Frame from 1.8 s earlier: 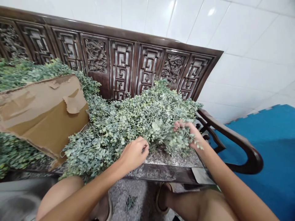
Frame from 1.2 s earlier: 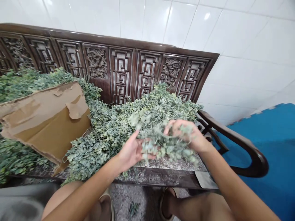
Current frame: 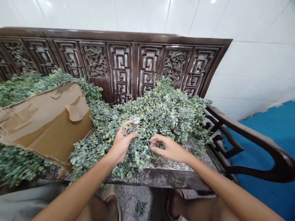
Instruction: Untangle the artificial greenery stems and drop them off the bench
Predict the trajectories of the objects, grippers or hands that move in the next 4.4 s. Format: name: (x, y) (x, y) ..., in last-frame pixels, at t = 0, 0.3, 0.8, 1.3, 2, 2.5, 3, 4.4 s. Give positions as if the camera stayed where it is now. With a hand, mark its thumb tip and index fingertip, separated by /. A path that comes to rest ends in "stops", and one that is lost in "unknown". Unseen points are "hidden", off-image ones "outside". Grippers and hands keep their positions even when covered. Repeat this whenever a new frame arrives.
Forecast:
tangled bunch of artificial greenery stems: (141, 146) (138, 144) (144, 144) (144, 142) (143, 155) (141, 155) (145, 151) (143, 151)
left hand: (139, 132)/(133, 123) (134, 128)/(130, 124) (141, 131)/(133, 120) (151, 140)/(142, 127) (144, 147)/(135, 140) (139, 140)/(134, 141) unknown
right hand: (152, 149)/(150, 145) (148, 150)/(147, 145) (150, 139)/(152, 141) (150, 140)/(150, 143) (150, 150)/(148, 150) (153, 155)/(149, 153) (154, 147)/(149, 147) (150, 152)/(143, 149)

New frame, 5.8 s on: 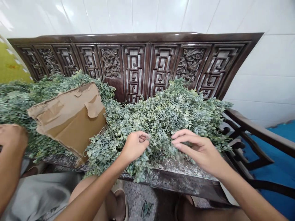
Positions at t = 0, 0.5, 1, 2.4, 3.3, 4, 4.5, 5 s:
tangled bunch of artificial greenery stems: (145, 157) (163, 186) (154, 177) (156, 173) (157, 176) (157, 177) (157, 177) (158, 171)
left hand: (148, 143)/(151, 139) (173, 171)/(176, 168) (164, 150)/(164, 153) (156, 156)/(160, 158) (156, 160)/(157, 166) (155, 161)/(157, 166) (154, 159)/(154, 165) (151, 145)/(151, 148)
right hand: (176, 145)/(172, 145) (123, 118)/(123, 117) (160, 156)/(152, 144) (161, 156)/(162, 159) (162, 158)/(161, 161) (163, 160)/(162, 163) (161, 159)/(160, 161) (164, 154)/(165, 158)

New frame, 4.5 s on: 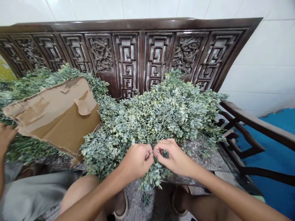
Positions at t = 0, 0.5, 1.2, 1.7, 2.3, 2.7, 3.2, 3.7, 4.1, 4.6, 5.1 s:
tangled bunch of artificial greenery stems: (153, 173) (154, 167) (158, 174) (156, 173) (152, 169) (153, 170) (154, 170) (162, 160) (163, 163) (169, 165) (168, 184)
left hand: (150, 155)/(150, 160) (146, 141)/(146, 144) (103, 123)/(100, 119) (158, 156)/(159, 150) (150, 154)/(152, 150) (150, 152)/(150, 154) (150, 153)/(150, 157) (153, 168)/(153, 166) (123, 133)/(122, 132) (163, 160)/(166, 150) (168, 163)/(166, 161)
right hand: (158, 154)/(156, 157) (160, 149)/(161, 153) (159, 157)/(161, 159) (159, 155)/(156, 151) (157, 153)/(155, 154) (157, 150)/(155, 154) (157, 152)/(156, 157) (163, 146)/(162, 150) (167, 136)/(166, 141) (172, 129)/(170, 133) (170, 132)/(168, 137)

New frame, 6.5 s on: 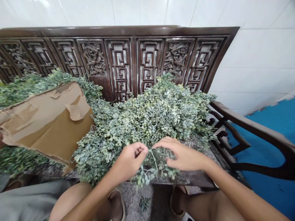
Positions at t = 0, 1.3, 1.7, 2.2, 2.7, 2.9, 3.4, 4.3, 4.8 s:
tangled bunch of artificial greenery stems: (154, 169) (148, 174) (152, 176) (154, 176) (157, 177) (163, 179) (164, 164) (154, 168) (145, 165)
left hand: (148, 151)/(149, 155) (147, 158)/(145, 156) (147, 157)/(146, 158) (150, 158)/(151, 160) (149, 158)/(148, 162) (149, 158)/(148, 162) (143, 153)/(144, 157) (151, 162)/(153, 160) (147, 147)/(150, 154)
right hand: (168, 158)/(154, 149) (148, 151)/(150, 158) (150, 153)/(151, 158) (151, 154)/(150, 157) (153, 154)/(152, 158) (153, 155)/(150, 157) (159, 142)/(159, 146) (154, 136)/(154, 138) (151, 152)/(151, 155)

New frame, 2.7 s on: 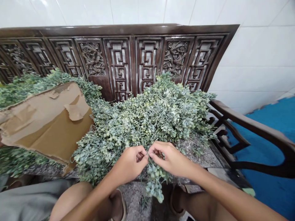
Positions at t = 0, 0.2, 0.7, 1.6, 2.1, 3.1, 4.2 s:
tangled bunch of artificial greenery stems: (157, 177) (163, 178) (164, 164) (154, 167) (144, 164) (158, 175) (159, 167)
left hand: (148, 157)/(147, 162) (148, 157)/(147, 162) (143, 153)/(143, 157) (151, 161)/(152, 160) (147, 147)/(149, 154) (143, 153)/(145, 147) (120, 134)/(122, 134)
right hand: (152, 154)/(151, 157) (152, 154)/(149, 157) (158, 141)/(159, 145) (153, 135)/(153, 138) (150, 151)/(150, 154) (149, 151)/(147, 153) (155, 149)/(155, 153)

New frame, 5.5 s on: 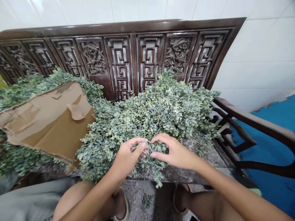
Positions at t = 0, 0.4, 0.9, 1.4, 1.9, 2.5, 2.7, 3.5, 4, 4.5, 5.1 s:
tangled bunch of artificial greenery stems: (151, 161) (147, 160) (146, 155) (146, 163) (147, 167) (143, 162) (143, 165) (141, 171) (143, 169) (143, 176) (141, 178)
left hand: (146, 143)/(148, 142) (142, 141)/(143, 142) (136, 136)/(136, 141) (148, 154)/(148, 156) (145, 146)/(145, 151) (143, 145)/(144, 140) (144, 145)/(146, 143) (143, 144)/(145, 149) (148, 152)/(151, 156) (148, 153)/(154, 155) (145, 153)/(149, 156)
right hand: (153, 153)/(152, 145) (158, 157)/(152, 144) (164, 141)/(172, 147) (165, 141)/(163, 147) (151, 165)/(150, 155) (155, 145)/(151, 148) (155, 146)/(151, 145) (166, 132)/(164, 122) (161, 150)/(154, 129) (160, 158)/(155, 147) (152, 156)/(147, 150)

